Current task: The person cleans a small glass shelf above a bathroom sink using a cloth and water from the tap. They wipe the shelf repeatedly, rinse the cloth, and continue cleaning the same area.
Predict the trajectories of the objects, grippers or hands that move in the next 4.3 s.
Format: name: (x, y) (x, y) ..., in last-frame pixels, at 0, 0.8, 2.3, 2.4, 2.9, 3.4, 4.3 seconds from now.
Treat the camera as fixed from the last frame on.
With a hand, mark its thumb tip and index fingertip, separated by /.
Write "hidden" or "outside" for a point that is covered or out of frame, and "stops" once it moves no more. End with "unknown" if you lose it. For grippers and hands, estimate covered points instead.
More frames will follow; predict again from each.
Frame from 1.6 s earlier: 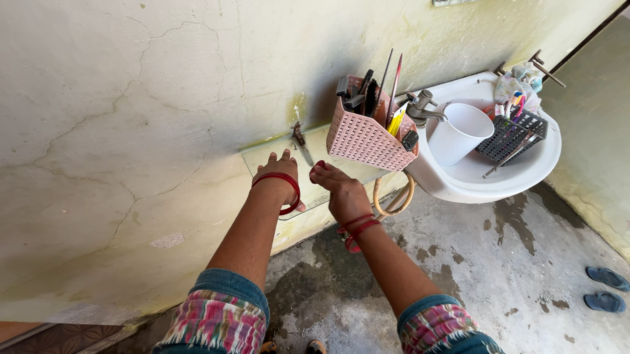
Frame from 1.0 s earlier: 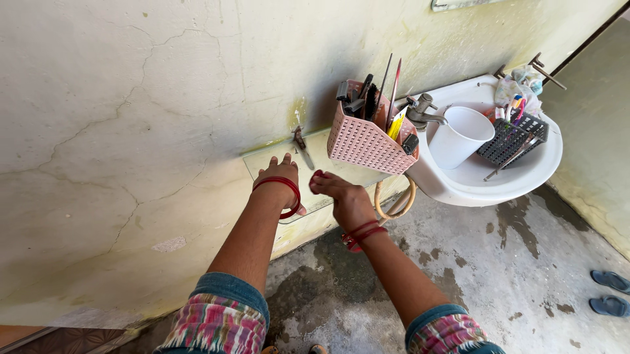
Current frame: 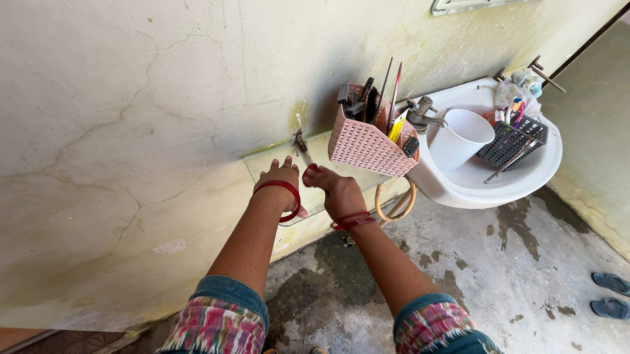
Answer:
small red cloth: (310, 173) (316, 193) (296, 204) (303, 194) (311, 173) (288, 176) (290, 187)
left hand: (303, 221)/(296, 164) (302, 222)/(295, 164) (281, 185)/(292, 181) (272, 189)/(289, 177) (262, 193)/(287, 164) (271, 195)/(287, 162) (262, 195)/(284, 162)
right hand: (331, 183)/(312, 178) (333, 200)/(316, 197) (314, 213)/(296, 212) (317, 204)/(300, 202) (287, 207)/(294, 179) (281, 208)/(284, 183) (285, 207)/(276, 190)

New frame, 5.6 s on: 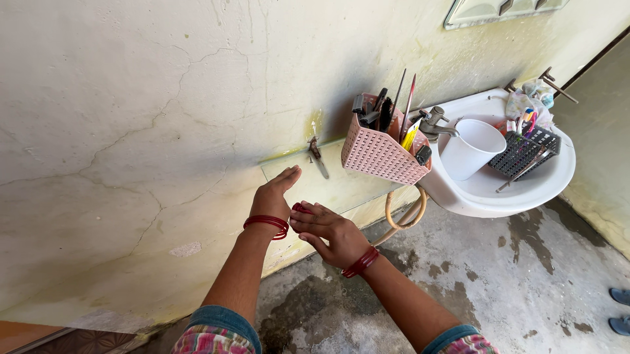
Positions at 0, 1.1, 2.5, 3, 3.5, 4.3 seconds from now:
small red cloth: (300, 208) (312, 184) (288, 163) (288, 177) (310, 166) (303, 182)
left hand: (281, 199)/(301, 170) (279, 195)/(291, 182) (276, 194)/(274, 173) stops
right hand: (303, 237)/(294, 224) (300, 216)/(305, 187) (278, 193)/(275, 167) (278, 208)/(276, 179) (294, 200)/(297, 172) (312, 203)/(293, 180)

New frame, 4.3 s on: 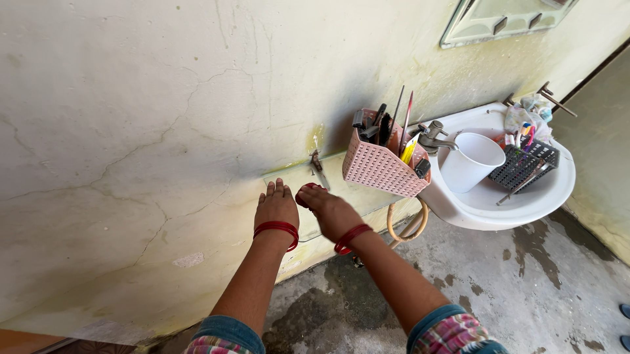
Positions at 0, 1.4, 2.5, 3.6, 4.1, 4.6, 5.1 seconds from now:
small red cloth: (308, 192) (313, 172) (296, 168) (305, 198) (316, 208) (335, 193) (353, 198)
right hand: (316, 212)/(298, 190) (323, 180)/(316, 173) (300, 187)/(283, 172) (316, 208)/(296, 207) (322, 221)/(301, 215) (346, 195)/(332, 185) (351, 202)/(351, 196)

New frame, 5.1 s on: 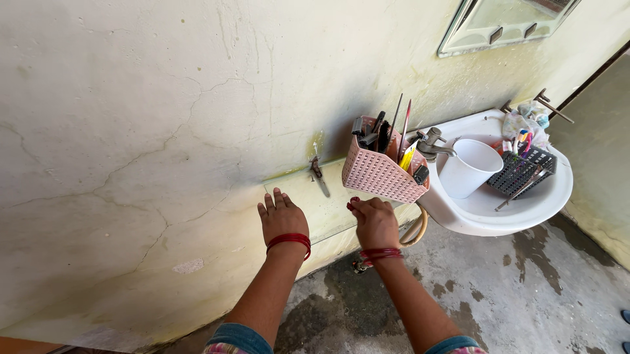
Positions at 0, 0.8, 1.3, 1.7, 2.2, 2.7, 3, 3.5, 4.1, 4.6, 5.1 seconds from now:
small red cloth: (352, 204) (348, 200) (345, 209) (318, 207) (324, 212) (336, 208) (377, 205) (374, 209) (355, 210) (317, 200) (314, 209)
left hand: (290, 212)/(281, 193) (291, 212)/(281, 194) (292, 212)/(280, 193) (289, 206)/(284, 194) (288, 210)/(281, 198) (288, 210)/(282, 197) (290, 209)/(283, 197) (293, 209)/(285, 197) (291, 212)/(285, 203) (293, 209)/(290, 195) (307, 213)/(307, 215)
right hand: (351, 208)/(350, 202) (347, 205)/(347, 200) (349, 215)/(345, 208) (319, 222)/(313, 204) (334, 229)/(314, 216) (349, 217)/(331, 207) (381, 211)/(381, 205) (376, 214)/(376, 209) (359, 217)/(357, 211) (329, 195)/(324, 188) (319, 210)/(315, 206)

